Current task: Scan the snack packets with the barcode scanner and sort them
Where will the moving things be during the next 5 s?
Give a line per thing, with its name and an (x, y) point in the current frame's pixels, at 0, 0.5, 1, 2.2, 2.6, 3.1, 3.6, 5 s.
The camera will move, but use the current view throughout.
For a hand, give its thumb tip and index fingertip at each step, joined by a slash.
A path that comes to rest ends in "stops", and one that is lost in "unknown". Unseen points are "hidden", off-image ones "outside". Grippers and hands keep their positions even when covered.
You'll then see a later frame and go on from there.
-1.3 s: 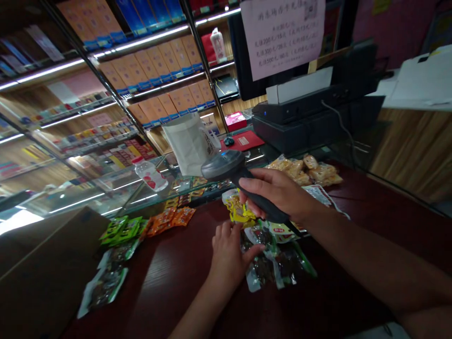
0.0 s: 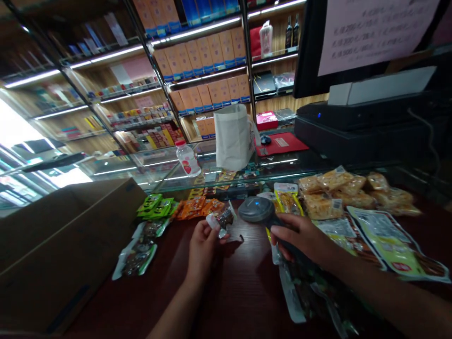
grey handheld barcode scanner: (270, 219) (267, 223) (269, 224) (281, 217) (282, 217) (284, 215) (307, 191) (282, 204)
clear green-edged dark snack packet: (223, 219) (221, 220) (222, 220) (144, 245) (132, 260) (136, 254) (139, 246) (139, 246)
clear green-edged dark snack packet: hidden hidden hidden hidden hidden hidden (320, 269) (226, 214)
left hand: (222, 224)/(215, 224) (221, 224)/(216, 224) (220, 224)/(216, 223) (138, 246)/(135, 246) (117, 253)/(122, 249) (139, 266)/(130, 255) (203, 249)/(197, 234) (220, 225)/(220, 227)
right hand: (268, 228)/(274, 240) (266, 231)/(272, 245) (266, 232)/(273, 245) (280, 226)/(283, 245) (282, 226)/(284, 245) (283, 225)/(286, 243) (306, 197)/(308, 217) (281, 209)/(284, 224)

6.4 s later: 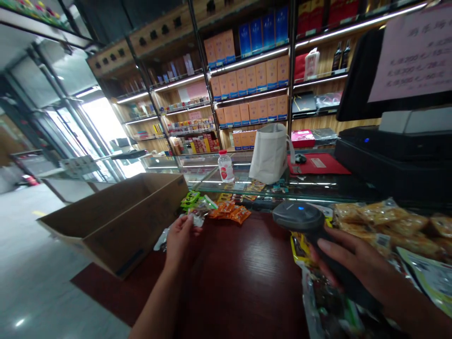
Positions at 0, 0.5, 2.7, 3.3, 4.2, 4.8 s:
grey handheld barcode scanner: (313, 229) (326, 225) (423, 207) (417, 196) (297, 235) (299, 232)
clear green-edged dark snack packet: (200, 212) (182, 220) (237, 235) (237, 235) hidden hidden
clear green-edged dark snack packet: hidden hidden (388, 314) (343, 286) (252, 219) (252, 213)
left hand: (194, 216)/(194, 217) (179, 211)/(181, 215) unknown
right hand: (312, 238)/(313, 258) (323, 233)/(322, 254) (428, 207)/(408, 222) (418, 201)/(412, 227) (294, 241)/(298, 255) (295, 236)/(300, 253)

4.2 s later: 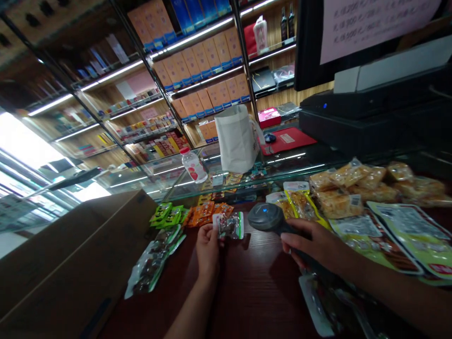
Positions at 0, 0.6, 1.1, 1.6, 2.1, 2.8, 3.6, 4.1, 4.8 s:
grey handheld barcode scanner: (280, 228) (282, 223) (281, 227) (283, 234) (305, 212) (322, 200) (356, 180) (331, 187) (289, 211)
clear green-edged dark snack packet: (230, 225) (228, 220) (226, 220) (206, 228) (135, 275) (169, 291) hidden hidden hidden
clear green-edged dark snack packet: (321, 306) (321, 306) (321, 306) (321, 306) (321, 306) (321, 306) (325, 300) (266, 236) (241, 223)
left hand: (220, 224)/(215, 228) (224, 224)/(218, 230) (222, 225)/(216, 229) (205, 229)/(200, 233) (137, 260)/(135, 251) unknown
right hand: (278, 236)/(286, 248) (279, 230)/(287, 246) (279, 236)/(287, 250) (282, 239)/(291, 257) (305, 224)/(308, 241) (321, 211)/(323, 231) (356, 191)/(356, 214) (332, 197)/(337, 219) (289, 218)/(295, 233)

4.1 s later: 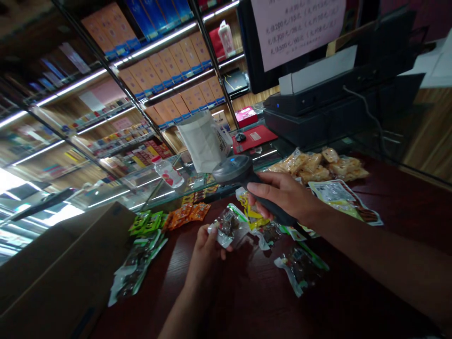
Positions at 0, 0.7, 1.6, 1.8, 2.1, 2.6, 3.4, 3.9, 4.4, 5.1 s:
grey handheld barcode scanner: (246, 179) (238, 202) (236, 213) (236, 213) (235, 215) (234, 213) (245, 191) (245, 188) (247, 180) (244, 185)
clear green-edged dark snack packet: (229, 226) (211, 220) (209, 220) (208, 220) (208, 221) (202, 222) (130, 263) (138, 262) hidden hidden
clear green-edged dark snack packet: (302, 266) (302, 266) (302, 266) (302, 266) (302, 266) (302, 266) (302, 266) (302, 266) (299, 262) (254, 241)
left hand: (220, 227)/(216, 231) (209, 228)/(207, 224) (207, 229)/(207, 227) (207, 229)/(207, 227) (207, 229)/(208, 226) (201, 231)/(200, 230) (123, 273)/(120, 264) (130, 265)/(126, 275) (282, 263)/(277, 253) (249, 249)/(242, 248)
right hand: (245, 186)/(253, 202) (237, 208)/(244, 219) (234, 219)/(242, 228) (234, 220)/(242, 228) (234, 222)/(243, 231) (232, 220)/(243, 233) (243, 197)/(250, 212) (244, 194)/(251, 209) (244, 186)/(253, 200) (240, 191)/(251, 205)

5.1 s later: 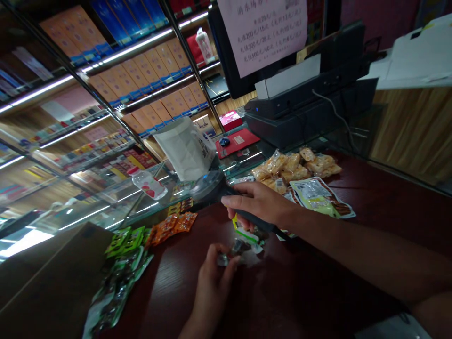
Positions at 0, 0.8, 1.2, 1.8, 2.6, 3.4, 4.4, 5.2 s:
grey handheld barcode scanner: (222, 194) (221, 216) (221, 217) (217, 226) (215, 230) (214, 236) (222, 198) (243, 156)
clear green-edged dark snack packet: (242, 249) (196, 234) (192, 233) (193, 234) (196, 236) (195, 235) hidden (104, 288)
clear green-edged dark snack packet: (254, 247) (254, 247) (254, 247) (254, 247) (254, 247) (254, 247) (254, 247) (255, 238)
left hand: (236, 258)/(229, 257) (193, 245)/(190, 242) (188, 244)/(187, 242) (187, 245)/(186, 241) (191, 247)/(192, 241) (186, 247)/(185, 243) unknown
right hand: (219, 201)/(231, 214) (219, 220)/(228, 230) (219, 224)/(228, 232) (216, 236)/(226, 240) (216, 239)/(226, 245) (215, 246)/(227, 251) (220, 209)/(233, 220) (244, 164)/(246, 181)

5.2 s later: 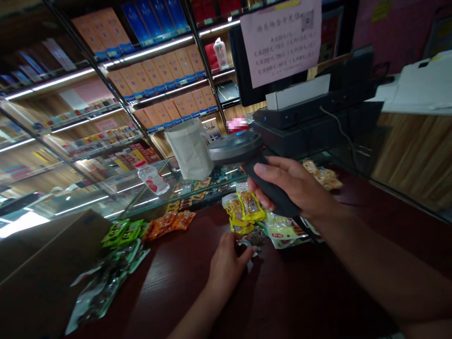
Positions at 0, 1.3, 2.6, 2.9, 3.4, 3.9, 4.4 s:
grey handheld barcode scanner: (251, 161) (224, 203) (222, 246) (221, 245) (221, 250) (220, 252) (233, 214)
clear green-edged dark snack packet: (251, 243) (190, 240) (183, 237) (182, 239) (99, 263) (92, 275) (93, 267)
left hand: (253, 247)/(243, 240) (185, 242)/(183, 240) (179, 245)/(180, 250) (180, 246)/(180, 250) (94, 268)/(89, 274) (72, 271)/(61, 283) (191, 231)/(195, 231)
right hand: (252, 168)/(252, 184) (221, 209)/(226, 223) (219, 250)/(223, 266) (219, 251)/(223, 268) (219, 257)/(224, 273) (216, 258)/(222, 272) (232, 220)/(234, 232)

